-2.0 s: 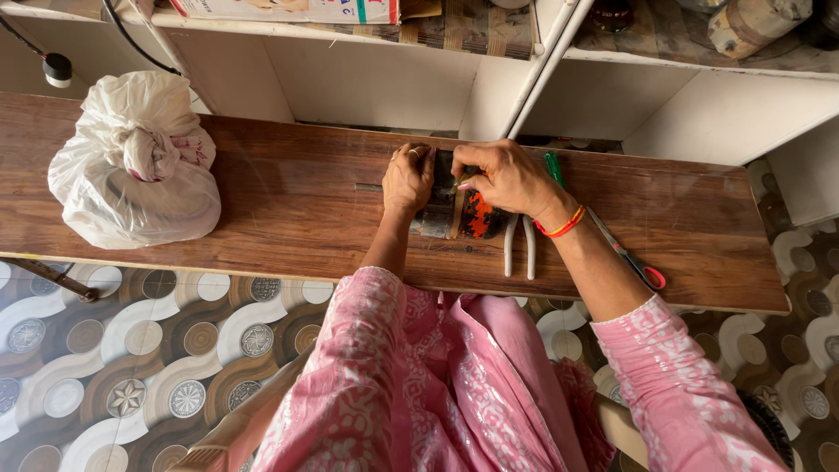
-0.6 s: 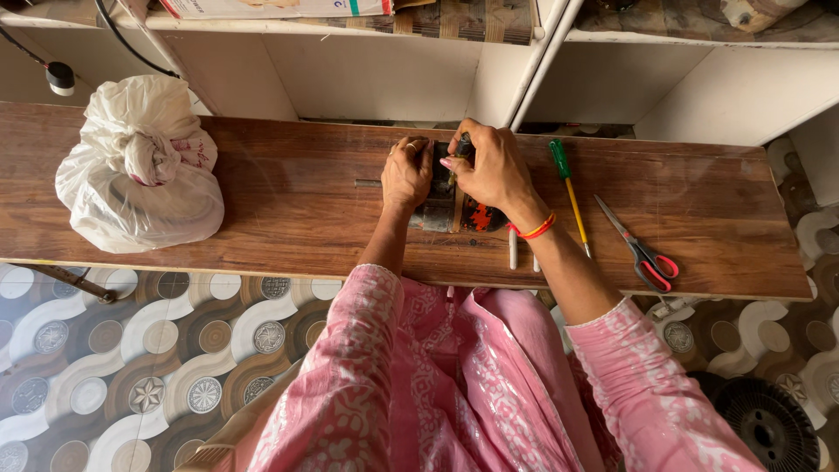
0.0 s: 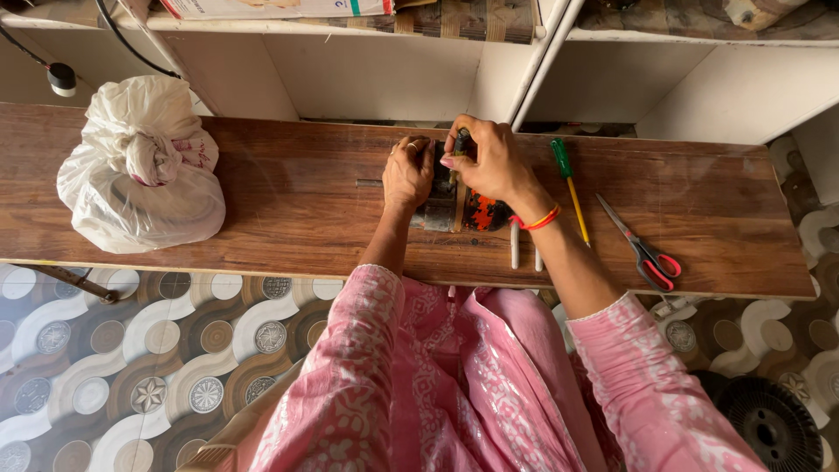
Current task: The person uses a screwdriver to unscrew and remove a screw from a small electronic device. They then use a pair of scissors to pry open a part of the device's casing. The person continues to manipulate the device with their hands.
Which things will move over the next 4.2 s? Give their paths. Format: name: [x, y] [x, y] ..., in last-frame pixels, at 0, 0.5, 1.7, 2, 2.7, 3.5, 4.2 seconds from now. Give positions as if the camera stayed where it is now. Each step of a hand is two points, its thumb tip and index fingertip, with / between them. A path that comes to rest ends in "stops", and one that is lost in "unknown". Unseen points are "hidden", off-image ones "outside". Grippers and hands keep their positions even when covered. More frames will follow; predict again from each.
black and yellow handled screwdriver: [460, 147] [464, 149] [443, 154] [441, 151] [484, 159] [467, 172] [470, 149]
right hand: [443, 159]/[454, 150] [445, 169]/[452, 161] [436, 129]/[442, 158] [433, 118]/[444, 153] [488, 125]/[488, 155] [442, 163]/[439, 177] [449, 135]/[459, 168]

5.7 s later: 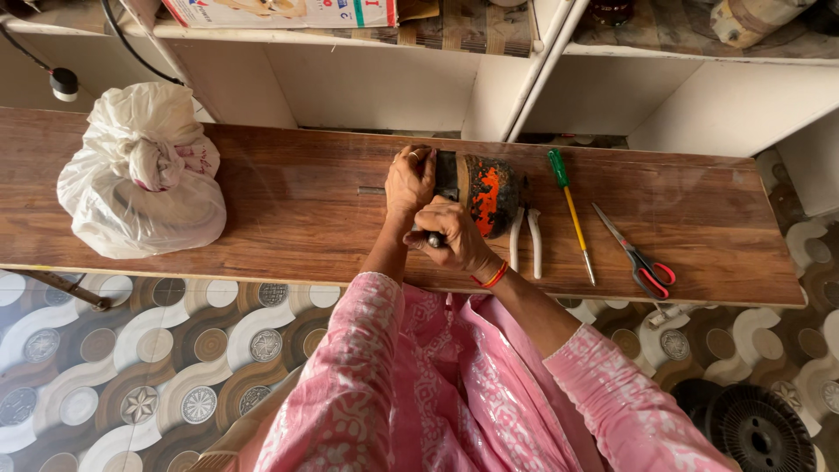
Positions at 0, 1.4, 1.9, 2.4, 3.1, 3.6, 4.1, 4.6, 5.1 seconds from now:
black and yellow handled screwdriver: [433, 236] [457, 155] [468, 174] [457, 165] [439, 191] [436, 180] [434, 170] [422, 169] [430, 163]
right hand: [403, 242]/[430, 238] [440, 135]/[440, 165] [518, 134]/[495, 163] [461, 140]/[455, 172] [435, 178]/[438, 203] [415, 177]/[418, 185] [415, 176]/[440, 160] [399, 179]/[422, 166] [407, 164]/[430, 163]

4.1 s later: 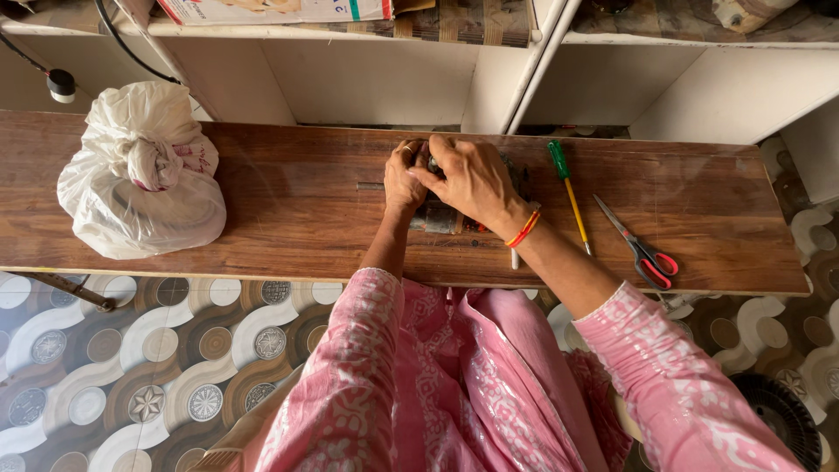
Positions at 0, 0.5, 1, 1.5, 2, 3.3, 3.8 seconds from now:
black and orange electric motor: [456, 199] [466, 194] [469, 191] [468, 185] [462, 189] [457, 194] [454, 194]
left hand: [424, 145]/[422, 146] [431, 157]/[423, 156] [429, 158]/[420, 147] [426, 144]/[425, 142] [425, 148]/[410, 122] [444, 169]/[433, 144] [436, 152]/[434, 145]
right hand: [414, 171]/[439, 155] [398, 175]/[421, 161] [406, 160]/[429, 157] [407, 164]/[434, 171] [406, 165]/[423, 174] [451, 159]/[453, 156] [449, 161]/[451, 161]

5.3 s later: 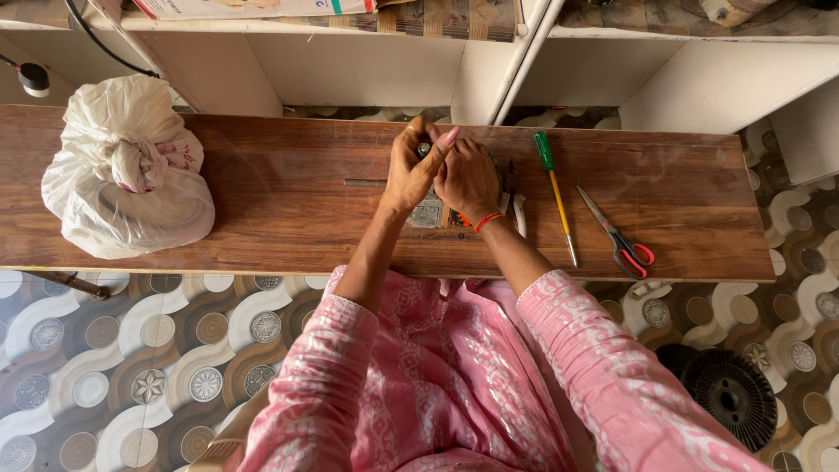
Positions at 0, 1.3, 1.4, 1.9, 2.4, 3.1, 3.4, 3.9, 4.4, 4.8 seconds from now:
left hand: [452, 135]/[434, 148] [439, 159]/[434, 133] [443, 156]/[442, 147] [430, 123]/[421, 148] [448, 140]/[419, 164] [436, 132]/[446, 145] [432, 131]/[416, 149] [445, 134]/[437, 164] [425, 121]/[423, 149] [425, 120]/[417, 156]

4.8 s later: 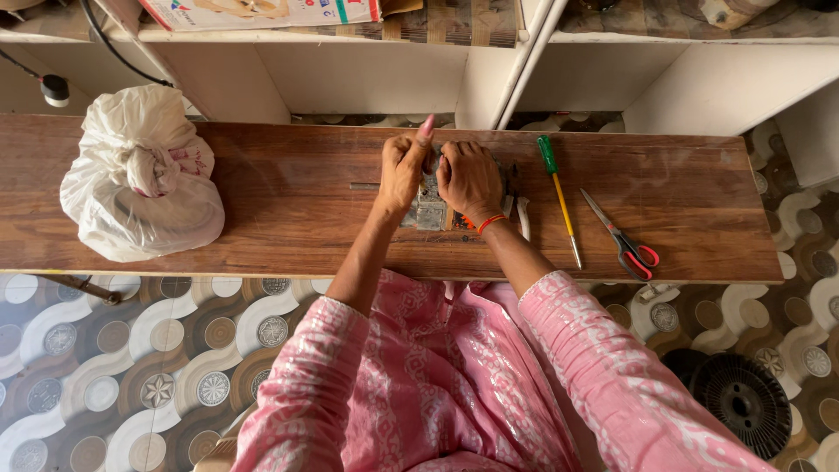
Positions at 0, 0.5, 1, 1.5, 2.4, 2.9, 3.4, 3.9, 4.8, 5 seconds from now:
black and yellow handled screwdriver: hidden hidden [410, 155] [424, 159] [413, 155] [420, 143] [421, 144] [415, 141] [409, 137] [410, 136]
red and black handled scissors: [623, 241] [623, 241] [623, 241] [623, 241] [623, 241] [623, 241] [619, 246] [592, 184] [484, 157] [467, 180]
left hand: [428, 124]/[420, 159] [440, 123]/[428, 161] [442, 147]/[418, 158] [413, 120]/[424, 145] [382, 119]/[414, 156] [428, 128]/[435, 144] [429, 130]/[435, 143] [419, 127]/[428, 140] stops
right hand: [442, 157]/[448, 159] [445, 167]/[451, 151] [442, 159]/[449, 154] [443, 158]/[449, 160] [444, 158]/[449, 159] [443, 155]/[449, 161] [575, 222]/[591, 215] [586, 175]/[597, 167] [437, 181]/[446, 190] [430, 197]/[435, 206]

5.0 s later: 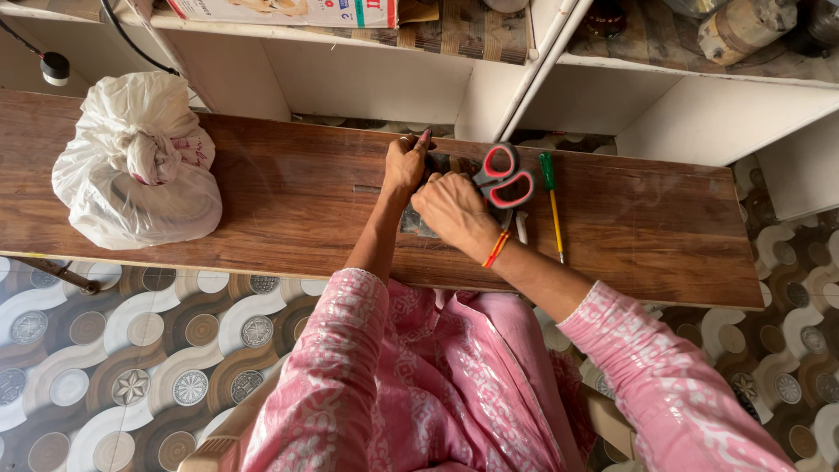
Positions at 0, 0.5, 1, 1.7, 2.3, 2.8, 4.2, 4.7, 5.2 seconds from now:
black and yellow handled screwdriver: [419, 140] [419, 143] [423, 144] [407, 162] stops
red and black handled scissors: [482, 185] [516, 197] [508, 211] [501, 203] [538, 195] [479, 209] [464, 230] [486, 204] [527, 209]
left hand: [426, 130]/[432, 147] [428, 132]/[434, 149] [436, 143]/[425, 137] [439, 163]/[426, 171] [436, 158]/[398, 148] [428, 150]/[399, 148] [427, 150]/[406, 153] [429, 152]/[402, 151] [420, 154]/[399, 153]
right hand: [438, 201]/[442, 210] [464, 195]/[457, 199] [454, 196]/[460, 190] [451, 200]/[454, 191] [475, 197]/[469, 194] [440, 214]/[446, 216] [428, 226]/[441, 227] [436, 211]/[443, 216] [461, 199]/[461, 202]

